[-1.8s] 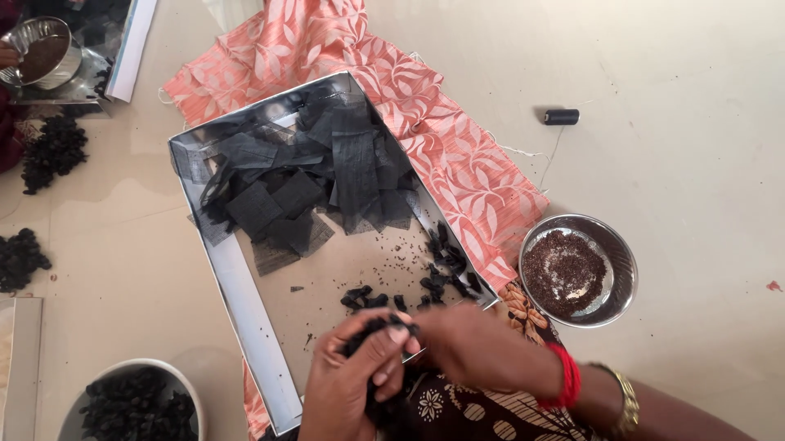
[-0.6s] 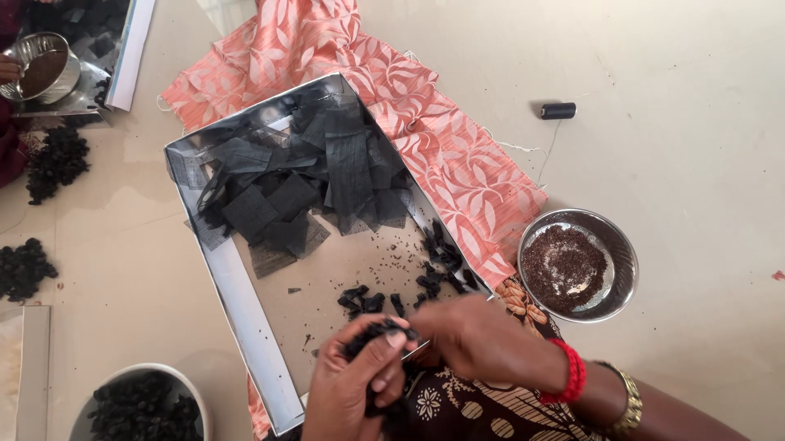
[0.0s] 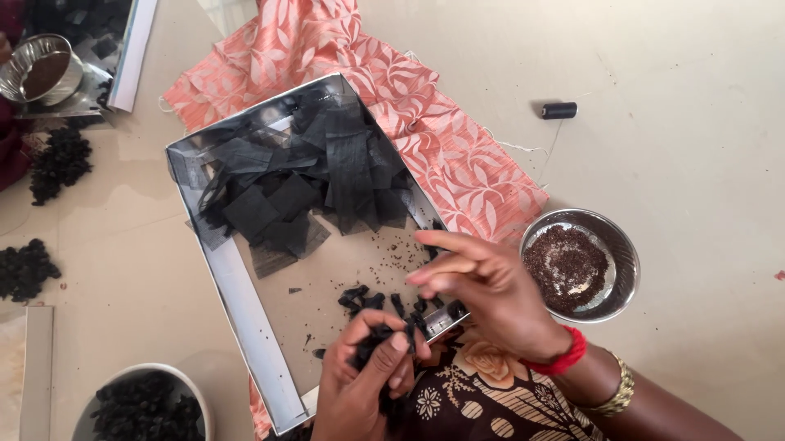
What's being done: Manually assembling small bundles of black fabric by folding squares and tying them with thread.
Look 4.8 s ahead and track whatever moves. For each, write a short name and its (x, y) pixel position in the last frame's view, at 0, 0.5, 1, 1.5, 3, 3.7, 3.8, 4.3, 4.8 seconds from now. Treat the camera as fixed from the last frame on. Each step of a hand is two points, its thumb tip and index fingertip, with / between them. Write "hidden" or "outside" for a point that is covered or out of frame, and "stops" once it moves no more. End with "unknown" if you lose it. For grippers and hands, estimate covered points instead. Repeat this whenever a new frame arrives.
garland of black fabric bundles: (378, 347) (368, 335) (369, 346) (350, 353) (411, 420) (377, 392) (341, 381) (340, 375) (340, 364)
small black fabric bundle: hidden hidden hidden hidden hidden (353, 295) (354, 296) (370, 342) (370, 343)
left hand: (400, 336)/(401, 329) (379, 323)/(390, 316) (385, 339)/(397, 334) (375, 341)/(375, 334) (442, 429)/(436, 419) (406, 388)/(413, 389) (361, 363)/(371, 358) (364, 353)/(370, 341) (363, 346)/(365, 344)
right hand: (435, 277)/(419, 236) (434, 349)/(390, 343) (578, 268)/(511, 257) (462, 323)/(444, 304) (547, 259)/(518, 231) (364, 299)/(360, 290) (364, 305)/(361, 299) (385, 343)/(375, 335) (385, 353)/(373, 341)

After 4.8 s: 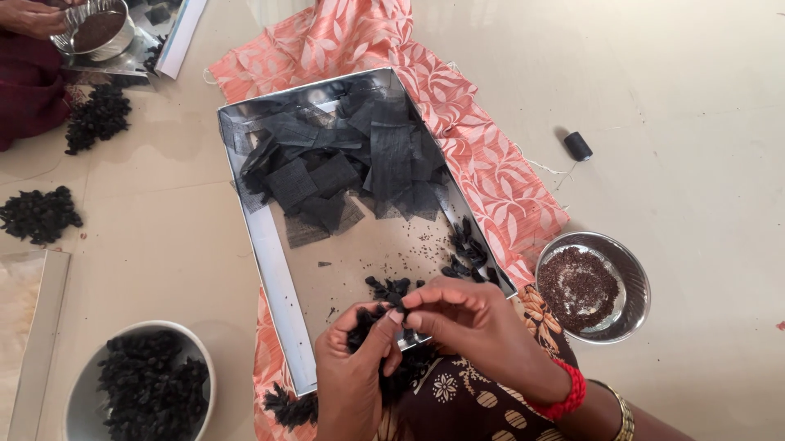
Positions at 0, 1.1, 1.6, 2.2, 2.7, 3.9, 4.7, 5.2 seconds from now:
garland of black fabric bundles: (369, 328) (375, 327) (377, 327) (382, 327) (392, 319) (389, 316) (399, 318) (391, 316)
left hand: (393, 315)/(395, 313) (401, 315)/(408, 310) (409, 313)/(414, 310) (406, 323)/(396, 321) (409, 308)/(405, 315) (410, 310)/(406, 310) (418, 317)/(424, 314) (413, 309)/(417, 309)
right hand: (416, 321)/(405, 309) (423, 319)/(414, 309) (426, 313)/(416, 307) (433, 317)/(421, 314) (433, 332)/(418, 303) (426, 324)/(413, 320) (445, 329)/(430, 329) (460, 278)/(451, 290)

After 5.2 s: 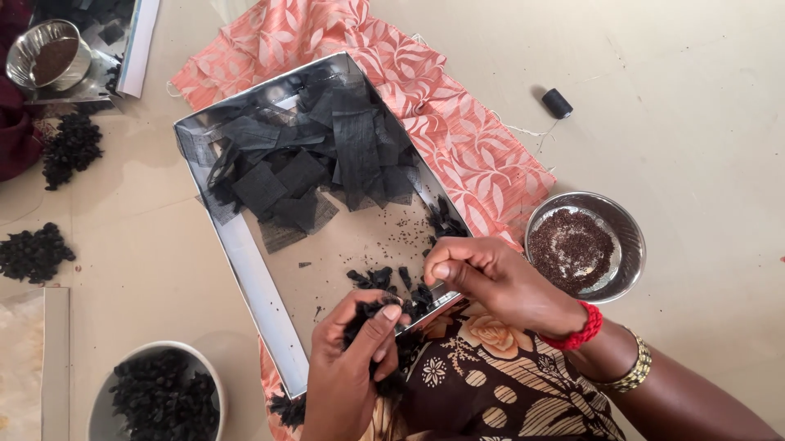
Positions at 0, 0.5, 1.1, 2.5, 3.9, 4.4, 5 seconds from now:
garland of black fabric bundles: (368, 318) (378, 321) (373, 326) (347, 323) (335, 322) (315, 337) (353, 333)
left hand: (390, 308)/(396, 308) (397, 314)/(406, 311) (397, 314)/(398, 307) (374, 310)/(370, 307) (357, 309)/(357, 306) (343, 316)/(341, 311) (374, 324)/(384, 319)
right hand: (437, 270)/(429, 284) (435, 313)/(415, 312) (456, 284)/(433, 273) (453, 348)/(434, 350) (505, 274)/(487, 283) (402, 343)/(391, 353) (417, 296)/(379, 251)

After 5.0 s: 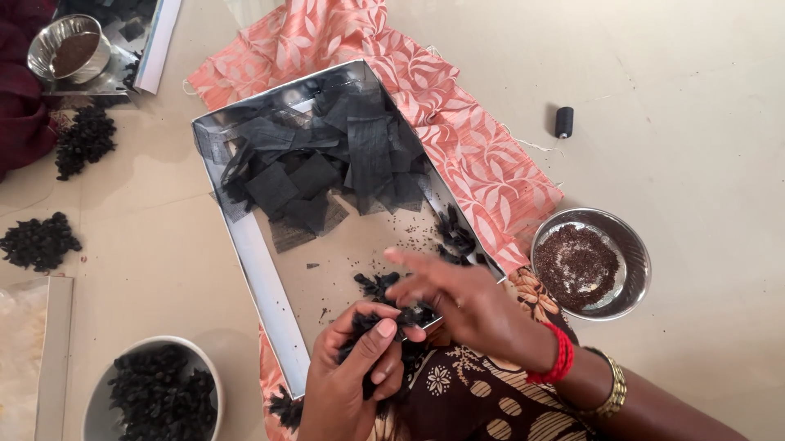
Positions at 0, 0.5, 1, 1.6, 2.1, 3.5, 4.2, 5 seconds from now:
garland of black fabric bundles: (362, 331) (362, 319) (348, 340) (408, 386) (370, 360) (348, 330) (334, 333) (344, 329)
small black fabric bundle: hidden hidden hidden hidden (359, 257) (369, 305) hidden hidden
left hand: (383, 323)/(393, 318) (367, 306)/(380, 299) (383, 340)/(380, 335) (438, 384)/(430, 375) (397, 351)/(403, 351) (371, 314)/(376, 311) (367, 325)/(369, 323) (369, 322)/(375, 312)
right hand: (426, 296)/(392, 249) (420, 342)/(370, 327) (587, 268)/(550, 267) (425, 289)/(374, 279) (369, 262)/(357, 256) (388, 316)/(377, 305) (407, 302)/(399, 308) (389, 343)/(375, 342)

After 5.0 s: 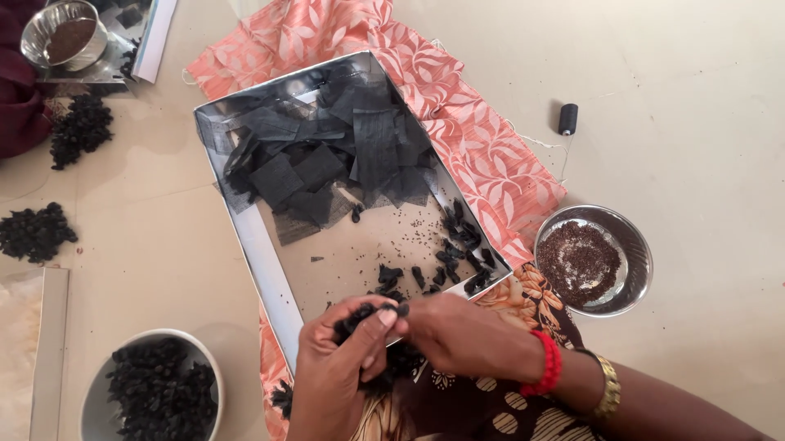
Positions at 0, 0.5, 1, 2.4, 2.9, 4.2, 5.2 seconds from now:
garland of black fabric bundles: (358, 322) (352, 323) (350, 321) (353, 329) (356, 329) (368, 337) (365, 319)
left hand: (383, 315)/(389, 306) (375, 308)/(380, 305) (366, 308)/(368, 310) (372, 318)/(383, 312) (386, 317)/(379, 310) (402, 332)/(410, 323) (373, 315)/(384, 304)
right hand: (403, 337)/(388, 336) (413, 342)/(410, 348) (437, 293)/(433, 305) (567, 231)/(545, 238) (421, 348)/(413, 349) (515, 270)/(476, 244) (426, 336)/(379, 326)

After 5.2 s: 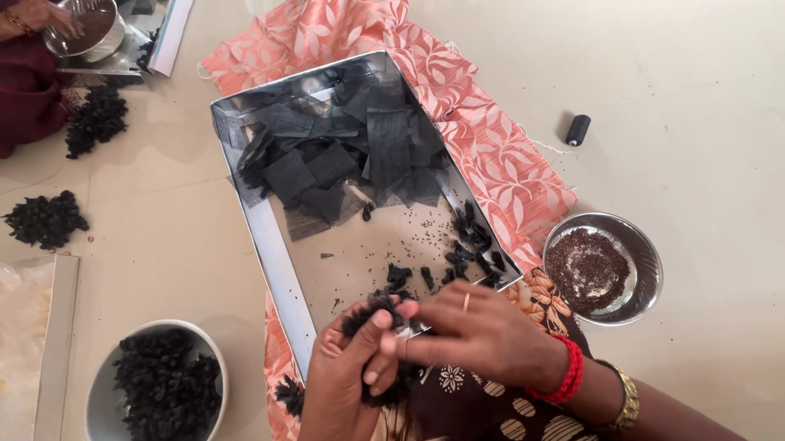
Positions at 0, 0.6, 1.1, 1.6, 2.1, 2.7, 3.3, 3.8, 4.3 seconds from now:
garland of black fabric bundles: (372, 318) (344, 350) (370, 350) (386, 350) (395, 344) (372, 361) (394, 359) (386, 346) (359, 340)
small black fabric bundle: (367, 212) (367, 212) (367, 212) (367, 212) (367, 212) (367, 212) (363, 208) (360, 204) (361, 227)
left hand: (380, 315)/(391, 305) (378, 348)/(371, 339) (389, 347)/(401, 331) (369, 338)/(411, 334) (392, 347)/(419, 333) (408, 365)/(405, 355) (423, 357)/(424, 361) (409, 339)/(417, 335) (379, 322)/(389, 318)
right hand: (433, 338)/(388, 325) (602, 291)/(606, 289) (449, 355)/(407, 309) (441, 342)/(420, 335) (439, 344)/(414, 336) (442, 349)/(408, 344) (349, 216)/(378, 213) (355, 217)/(381, 213) (357, 231)/(367, 227)

